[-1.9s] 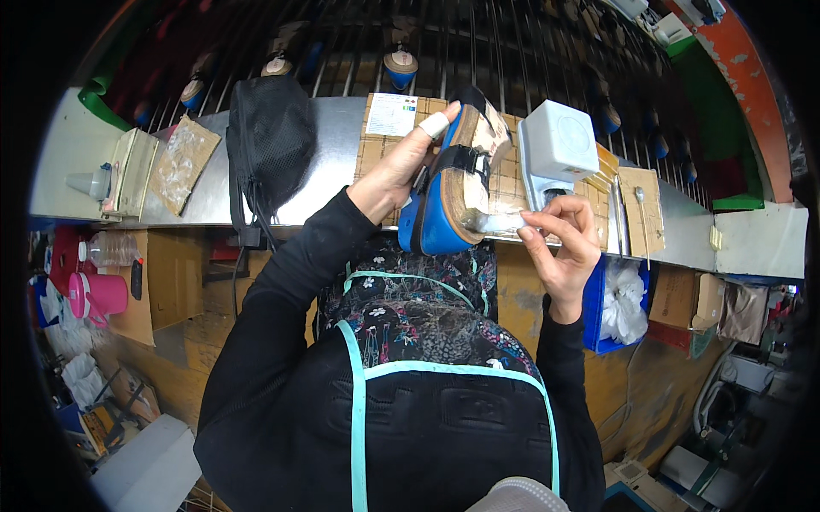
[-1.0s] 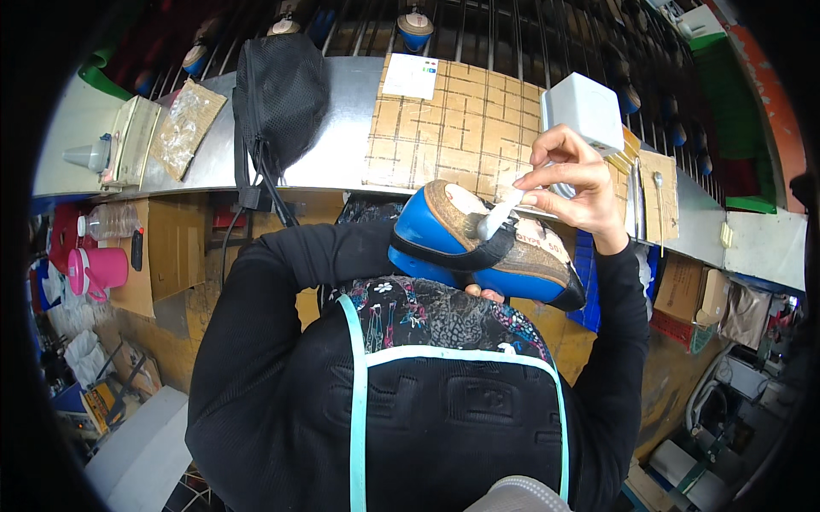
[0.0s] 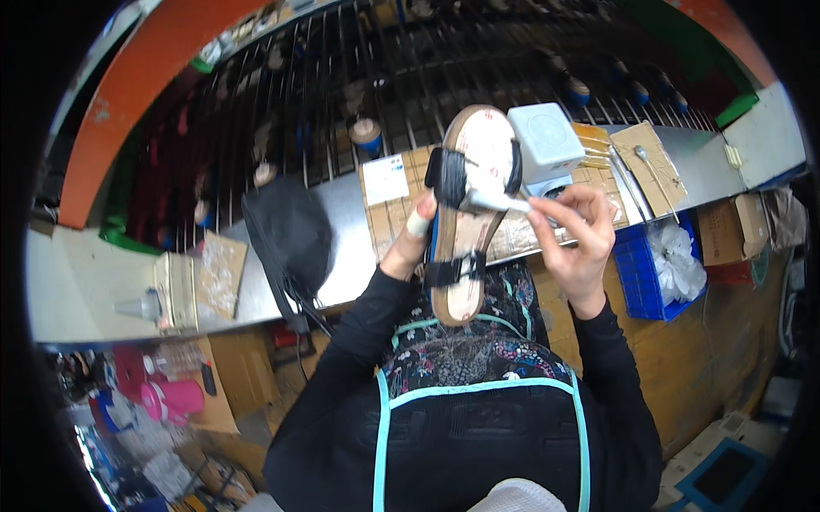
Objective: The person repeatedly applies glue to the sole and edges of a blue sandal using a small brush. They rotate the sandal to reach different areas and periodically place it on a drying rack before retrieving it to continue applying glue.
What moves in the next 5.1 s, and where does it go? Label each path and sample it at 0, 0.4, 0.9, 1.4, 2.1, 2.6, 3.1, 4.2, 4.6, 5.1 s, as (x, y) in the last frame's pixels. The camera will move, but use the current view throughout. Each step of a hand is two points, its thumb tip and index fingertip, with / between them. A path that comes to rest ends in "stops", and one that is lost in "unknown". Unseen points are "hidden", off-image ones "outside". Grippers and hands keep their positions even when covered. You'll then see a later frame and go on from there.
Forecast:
blue sandal with black straps: (468, 215) (432, 212) (420, 185) (481, 75) (447, 90) stops
blue sandal with black straps: (568, 81) (568, 81) (568, 81) (568, 81) (543, 66) (568, 81) (454, 225) (373, 225) (388, 228) (474, 225)
small white glue brush: (510, 205) (494, 197) (552, 187) (564, 78) (583, 55) (592, 44) (555, 187) (578, 204) (581, 216) (570, 197)
left hand: (426, 199)/(468, 179) (382, 200)/(438, 179) (363, 164)/(420, 151) (438, 151)/(474, 161) (439, 160)/(471, 159) (442, 159)/(479, 165) (463, 268)/(477, 201) (425, 254)/(349, 184) (430, 220)/(375, 157) (488, 207)/(458, 179)
right hand: (530, 217)/(535, 202) (515, 204)/(523, 188) (507, 222)/(522, 197) (532, 63)/(541, 68) (540, 91)/(556, 67) (563, 61)/(590, 55) (517, 265)/(532, 203) (584, 211)/(588, 210) (590, 212)/(590, 216) (578, 212)/(585, 197)

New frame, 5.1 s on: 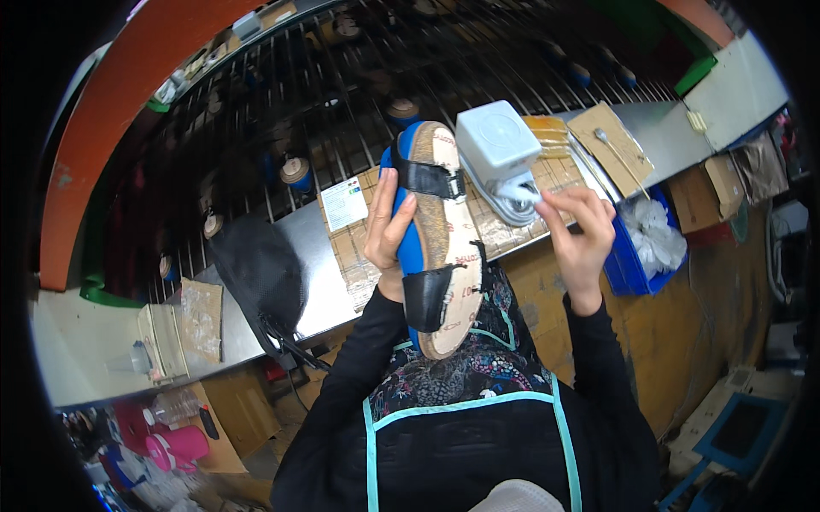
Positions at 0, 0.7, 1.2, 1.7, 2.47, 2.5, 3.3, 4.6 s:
blue sandal with black straps: (436, 238) (424, 239) (422, 244) (421, 246) (422, 247) (422, 247) (418, 241) (384, 220)
small white glue brush: (528, 196) (464, 168) (469, 185) (473, 202) (474, 213) (474, 215) (471, 215) (469, 188)
left hand: (445, 219)/(409, 197) (436, 237)/(412, 225) (431, 238)/(414, 229) (438, 240)/(413, 223) (426, 229)/(417, 227) (425, 230)/(417, 228) (419, 224)/(406, 219) (408, 200)/(342, 193)
right hand: (538, 210)/(544, 194) (479, 186)/(481, 165) (489, 199)/(486, 178) (494, 208)/(485, 191) (498, 219)/(493, 203) (497, 222)/(493, 205) (494, 223)/(491, 204) (488, 197)/(485, 182)

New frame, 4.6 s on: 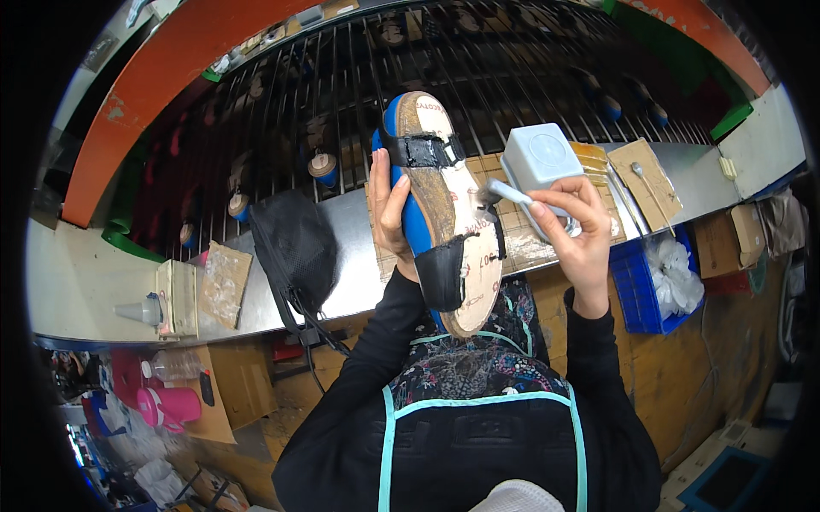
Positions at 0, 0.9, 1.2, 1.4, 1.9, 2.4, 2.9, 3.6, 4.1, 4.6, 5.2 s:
blue sandal with black straps: (438, 211) (427, 202) (429, 195) (432, 192) (440, 193) (436, 194) (447, 194) (473, 198) (484, 218) (492, 242) (500, 256)
small white glue brush: (518, 196) (494, 212) (497, 237) (501, 244) (507, 238) (495, 212) (503, 211) (502, 169) (504, 178) (528, 208) (522, 207)
left hand: (460, 198)/(402, 180) (437, 185)/(406, 168) (443, 180)/(408, 155) (442, 173)/(409, 146) (429, 182)/(413, 150) (422, 187)/(408, 153) (427, 181)/(418, 155) (478, 256)/(473, 206) (486, 288)/(492, 233) (494, 304)/(509, 263) (498, 318)/(514, 277)
right hand: (533, 207)/(533, 193) (505, 225)/(507, 208) (505, 247)/(505, 229) (510, 252)/(510, 234) (517, 252)/(514, 239) (508, 224)/(508, 209) (507, 219)/(506, 202) (512, 176)/(506, 158) (513, 188)/(511, 172) (534, 215)/(531, 200) (529, 210)/(527, 197)

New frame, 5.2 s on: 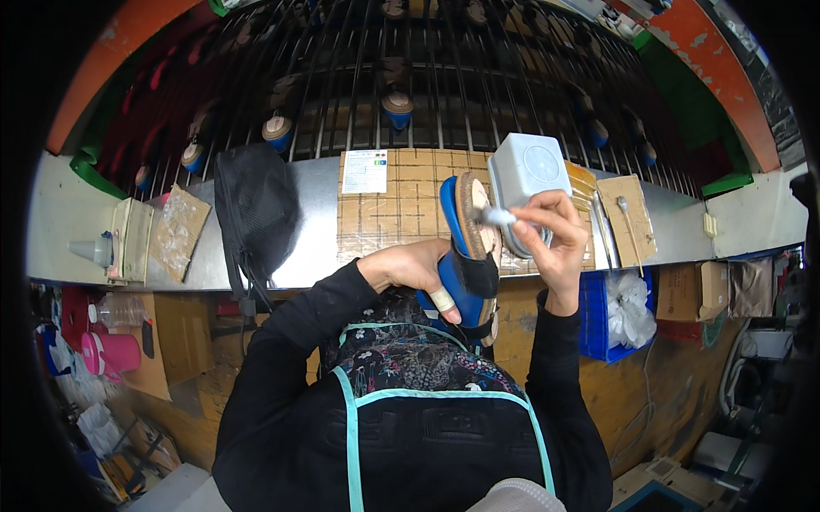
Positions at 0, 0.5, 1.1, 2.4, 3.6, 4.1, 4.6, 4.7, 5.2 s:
blue sandal with black straps: (468, 260) (439, 262) (367, 230) (429, 240) (422, 243) (416, 233) (417, 216) (419, 217) (426, 218)
small white glue brush: (505, 218) (516, 267) (548, 248) (467, 194) (461, 235) (455, 229) (457, 245) (460, 247) (467, 270)
left hand: (453, 324)/(477, 284) (431, 316)/(467, 256) (298, 178)/(422, 190) (413, 236)/(431, 228) (395, 198)/(432, 203) (392, 191)/(425, 210) (392, 171)/(422, 180) (396, 172)/(424, 181) (402, 171)/(429, 178)
right hand: (511, 223)/(512, 209) (522, 269)/(523, 255) (556, 253)/(558, 256) (481, 213)/(485, 195) (470, 249)/(474, 233) (467, 243)/(470, 227) (468, 257)/(469, 241) (469, 259)/(471, 243) (472, 274)/(478, 257)

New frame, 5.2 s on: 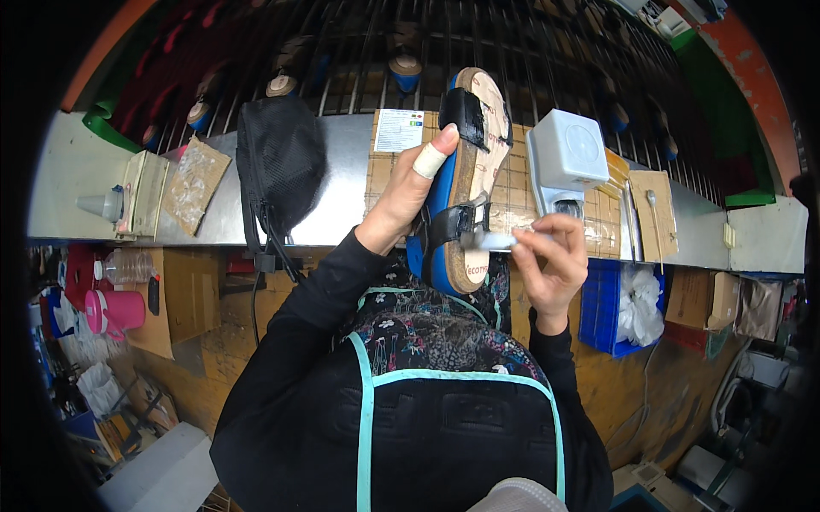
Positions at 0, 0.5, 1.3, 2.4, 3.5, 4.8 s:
blue sandal with black straps: (464, 183) (456, 189) (426, 183) (442, 234) (466, 296) (453, 170)
small white glue brush: (504, 241) (516, 192) (483, 234) (477, 237) (474, 249) (476, 222)
left hand: (446, 131)/(469, 143) (432, 142)/(470, 151) (415, 142)/(430, 147) (447, 191)/(494, 210) (477, 238)/(522, 299) (415, 133)/(461, 141)
right hand: (508, 245)/(517, 228) (516, 222)/(521, 206) (493, 249)/(498, 233) (491, 237)/(487, 219) (490, 245)/(479, 230) (489, 237)/(491, 219)

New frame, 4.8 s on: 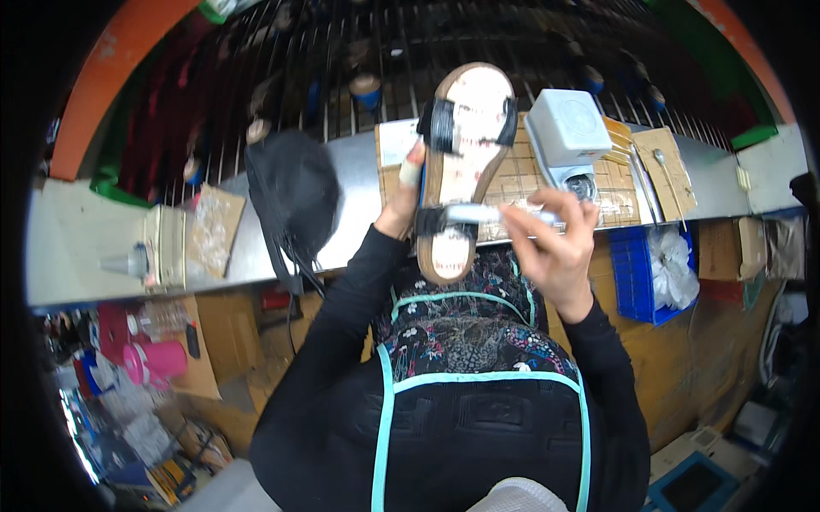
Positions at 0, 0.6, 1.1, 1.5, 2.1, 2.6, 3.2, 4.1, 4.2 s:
blue sandal with black straps: (461, 169) (403, 119) (466, 152) (473, 170) (472, 173) (474, 175) (492, 95) (453, 56) (453, 56)
blue sandal with black straps: (586, 70) (586, 70) (586, 70) (586, 70) (586, 70) (586, 70) (586, 70) (568, 72) (570, 75)
small white glue brush: (492, 214) (646, 157) (535, 162) (532, 132) (531, 161) (530, 157) (607, 105) (563, 47) (566, 49)
left hand: (416, 141)/(463, 140) (400, 172)/(385, 79) (477, 146)/(445, 129) (480, 166)/(466, 153) (477, 167)/(469, 154) (487, 168)/(471, 146) (495, 110)/(493, 102) (507, 144)/(524, 163) (507, 144)/(524, 163)
right hand: (507, 226)/(505, 208) (638, 178)/(643, 163) (548, 173)/(551, 156) (546, 148)/(554, 132) (547, 173)/(549, 156) (553, 173)/(557, 153) (577, 115)/(589, 108) (548, 82)/(557, 67) (556, 83)/(565, 67)

